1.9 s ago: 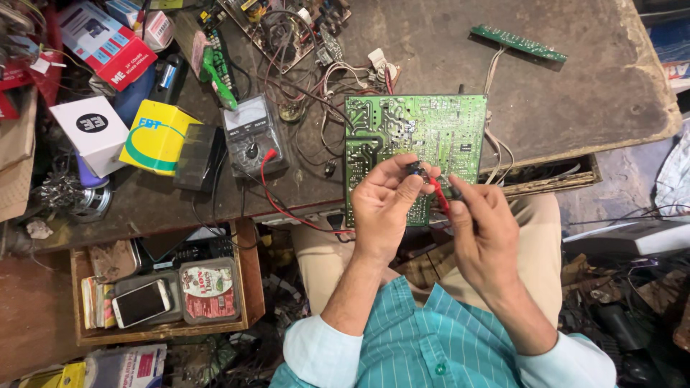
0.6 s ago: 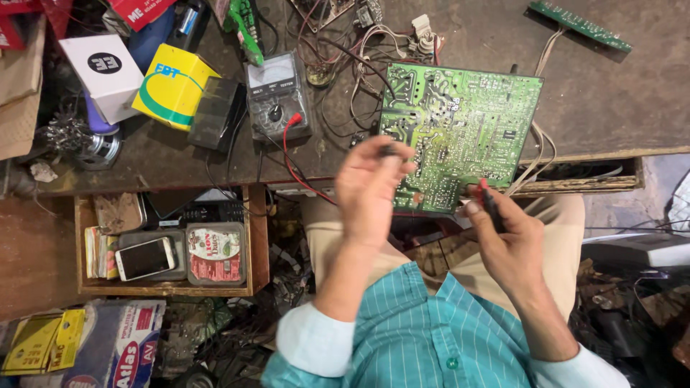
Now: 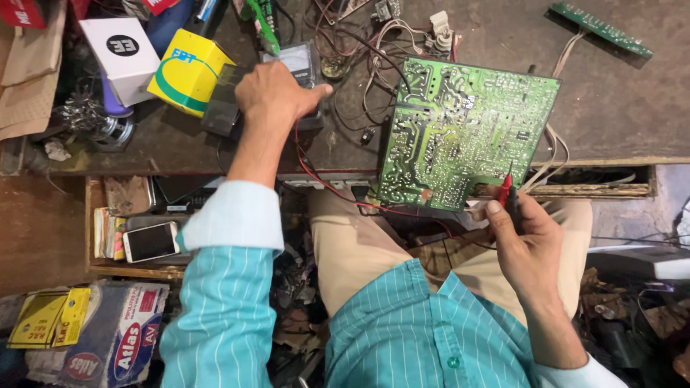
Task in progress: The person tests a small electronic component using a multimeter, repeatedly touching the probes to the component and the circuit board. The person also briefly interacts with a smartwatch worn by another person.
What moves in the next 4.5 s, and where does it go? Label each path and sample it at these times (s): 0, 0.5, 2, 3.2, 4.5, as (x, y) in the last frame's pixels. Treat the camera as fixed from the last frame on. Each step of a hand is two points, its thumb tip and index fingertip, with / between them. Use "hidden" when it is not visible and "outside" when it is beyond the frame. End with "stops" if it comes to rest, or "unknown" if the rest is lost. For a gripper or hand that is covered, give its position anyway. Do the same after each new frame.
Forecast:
grey analog multimeter: (293, 84) (304, 121) (326, 125) stops
red test probe: (503, 193) (511, 192) (516, 198) (491, 198) (474, 194)
black test probe: (514, 208) (521, 205) (528, 208) (513, 210) (480, 196)
small black and blue component: hidden hidden (474, 168) (459, 166) (456, 170)
left hand: (328, 92)/(279, 86) (339, 124)/(265, 100) (468, 171)/(478, 161) (456, 177)/(464, 157) (457, 179)/(461, 162)
right hand: (493, 206)/(489, 192) (499, 203)/(494, 190) (509, 209)/(506, 195) (491, 210)/(494, 198) (477, 205)/(481, 183)

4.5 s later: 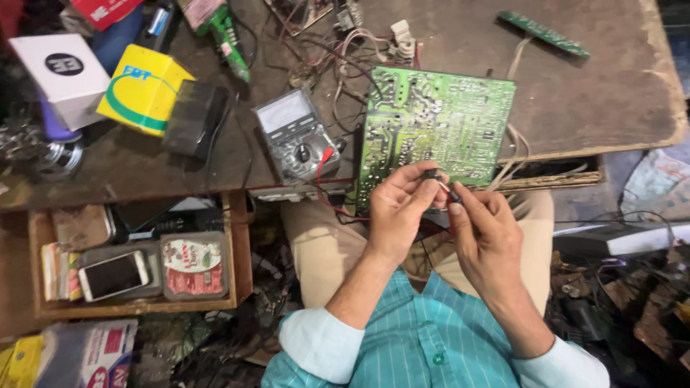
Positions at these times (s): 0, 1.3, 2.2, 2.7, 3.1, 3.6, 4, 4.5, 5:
red test probe: (450, 196) (445, 195) (446, 190) (458, 173) (456, 174) (451, 177) (452, 178) (454, 195) (476, 167)
black test probe: (456, 198) (454, 203) (452, 192) hidden hidden hidden hidden (480, 182) (455, 188)
small black and blue component: (430, 174) (428, 176) (433, 171) (442, 153) (441, 157) (437, 160) (437, 161) (432, 156) (430, 165)
left hand: (432, 183)/(434, 165) (431, 185)/(432, 167) (435, 181)/(437, 164) (446, 164)/(447, 145) (444, 167)/(444, 148) (441, 169)/(439, 151) (441, 171)/(440, 152) (434, 166)/(435, 147) (426, 172)/(432, 155)
right hand: (454, 207)/(457, 185) (450, 202)/(454, 192) (453, 197)/(454, 191) (464, 178)/(467, 176) (458, 179)/(462, 178) (454, 179)/(456, 179) (454, 179)/(456, 181) (480, 191)/(480, 176) (461, 193)/(456, 180)

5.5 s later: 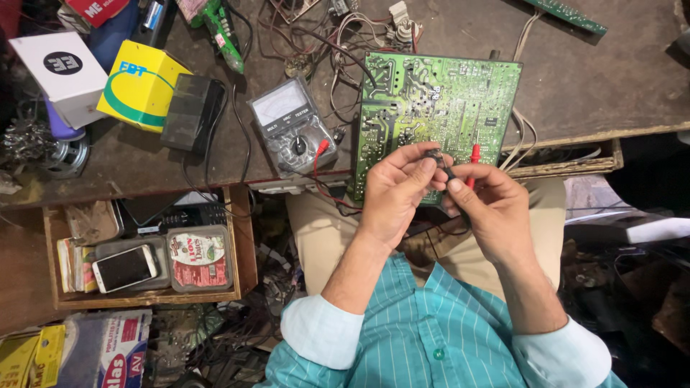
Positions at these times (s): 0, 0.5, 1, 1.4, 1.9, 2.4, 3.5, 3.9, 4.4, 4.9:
red test probe: (473, 164) (465, 179) (456, 180) (460, 181) (458, 179) (457, 178) (473, 178) (459, 173) (448, 173) (439, 195)
black test probe: (452, 178) (450, 195) (447, 189) (458, 207) (452, 191) (449, 189) (491, 158) (479, 151) (471, 150) (497, 155)
left hand: (429, 163)/(436, 146) (427, 162)/(431, 144) (435, 165)/(438, 148) (441, 167)/(444, 150) (440, 166)/(444, 150) (441, 167)/(444, 150) (423, 162)/(422, 138) (420, 162)/(415, 150) (415, 162)/(422, 151) (419, 165)/(424, 153)
right hand: (456, 182)/(455, 171) (462, 181)/(465, 169) (454, 181)/(457, 170) (459, 181)/(461, 172) (458, 180)/(459, 170) (458, 180)/(459, 170) (474, 187)/(470, 176) (459, 183)/(457, 165) (448, 183)/(448, 166) (478, 177)/(490, 160)

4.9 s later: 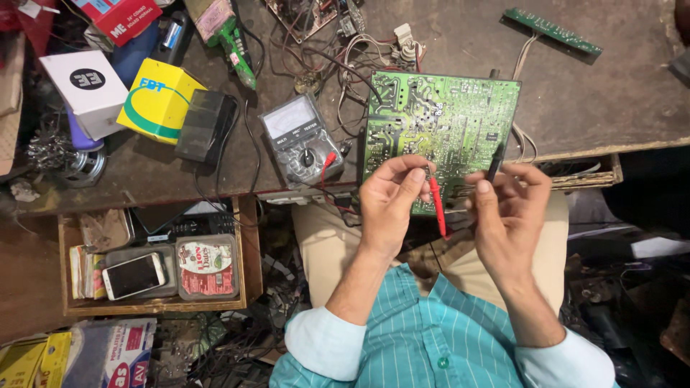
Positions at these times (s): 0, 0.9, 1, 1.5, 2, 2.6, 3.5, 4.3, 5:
red test probe: (438, 203) (462, 199) (462, 198) (461, 198) (452, 198) (486, 178) (487, 197) (469, 182) (467, 200)
black test probe: (495, 164) (469, 182) (470, 181) (469, 182) (465, 196) (480, 187) (507, 192) (482, 182) (484, 201)
small black and blue component: (426, 170) (455, 165) (455, 164) (453, 163) (446, 170) (441, 171) (427, 162) (438, 178) (428, 172)
left hand: (419, 173)/(424, 162) (451, 169)/(454, 159) (452, 169)/(453, 157) (450, 169)/(446, 157) (441, 172)/(437, 161) (434, 169)/(439, 155) (419, 168)/(424, 150) (427, 177)/(435, 170) (423, 178)/(429, 156)
right hand: (476, 185)/(488, 168) (470, 190)/(475, 187) (471, 190)/(475, 188) (472, 191)/(476, 189) (469, 201)/(465, 191) (481, 198)/(481, 188) (494, 204)/(491, 193) (446, 190)/(451, 171) (471, 212)/(469, 202)

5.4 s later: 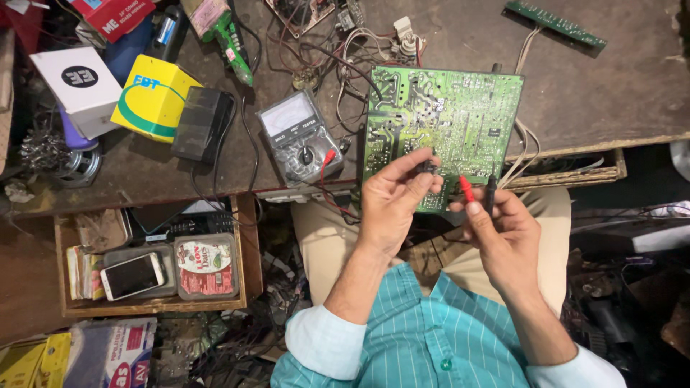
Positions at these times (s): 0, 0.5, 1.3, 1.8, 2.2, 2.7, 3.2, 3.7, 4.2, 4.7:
red test probe: (467, 192) (464, 194) (465, 200) (464, 193) (466, 192) (468, 204) (494, 182) (483, 182) (540, 179) (475, 208)
black test probe: (491, 194) (486, 195) (504, 194) (472, 203) (474, 199) (478, 202) (480, 199) (468, 196) (474, 206) (465, 198)
small black and blue component: (427, 167) (432, 172) (439, 178) (446, 179) (451, 179) (449, 179) stops
left hand: (428, 178)/(427, 151) (426, 178)/(436, 161) (440, 187)/(444, 166) (445, 188)/(449, 168) (449, 189)/(453, 170) (447, 187)/(453, 170) (442, 183)/(450, 162) (447, 186)/(457, 166) (445, 188)/(451, 168) (446, 183)/(451, 166)
right hand: (473, 207)/(470, 194) (471, 206)/(466, 194) (490, 202)/(490, 181) (474, 209)/(479, 189) (472, 206)/(480, 187) (476, 212)/(476, 200) (483, 213)/(478, 201) (471, 210)/(467, 198) (524, 197)/(537, 185) (471, 214)/(483, 211)

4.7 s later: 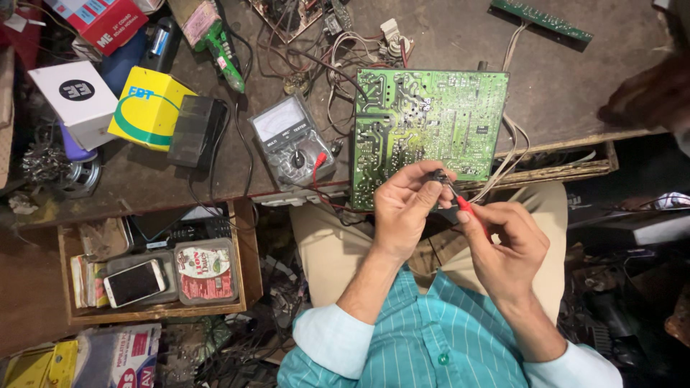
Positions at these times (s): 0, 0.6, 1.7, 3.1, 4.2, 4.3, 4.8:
red test probe: (466, 207) (466, 207) (473, 197) (509, 199) stops
black test probe: (455, 197) (456, 194) (459, 196) (526, 210) stops
small black and blue component: (437, 176) (439, 175) (436, 179) (464, 186) (465, 192) stops
left hand: (436, 184)/(440, 166) (439, 183)/(444, 166) (435, 187)/(438, 168) (456, 195)/(455, 182) (459, 201)/(457, 191) (460, 203)/(459, 193) (461, 204)/(461, 196)
right hand: (462, 213)/(473, 210) (465, 214)/(476, 209) (473, 205)/(476, 198) (471, 199)/(477, 179) (470, 204)/(472, 196) stops

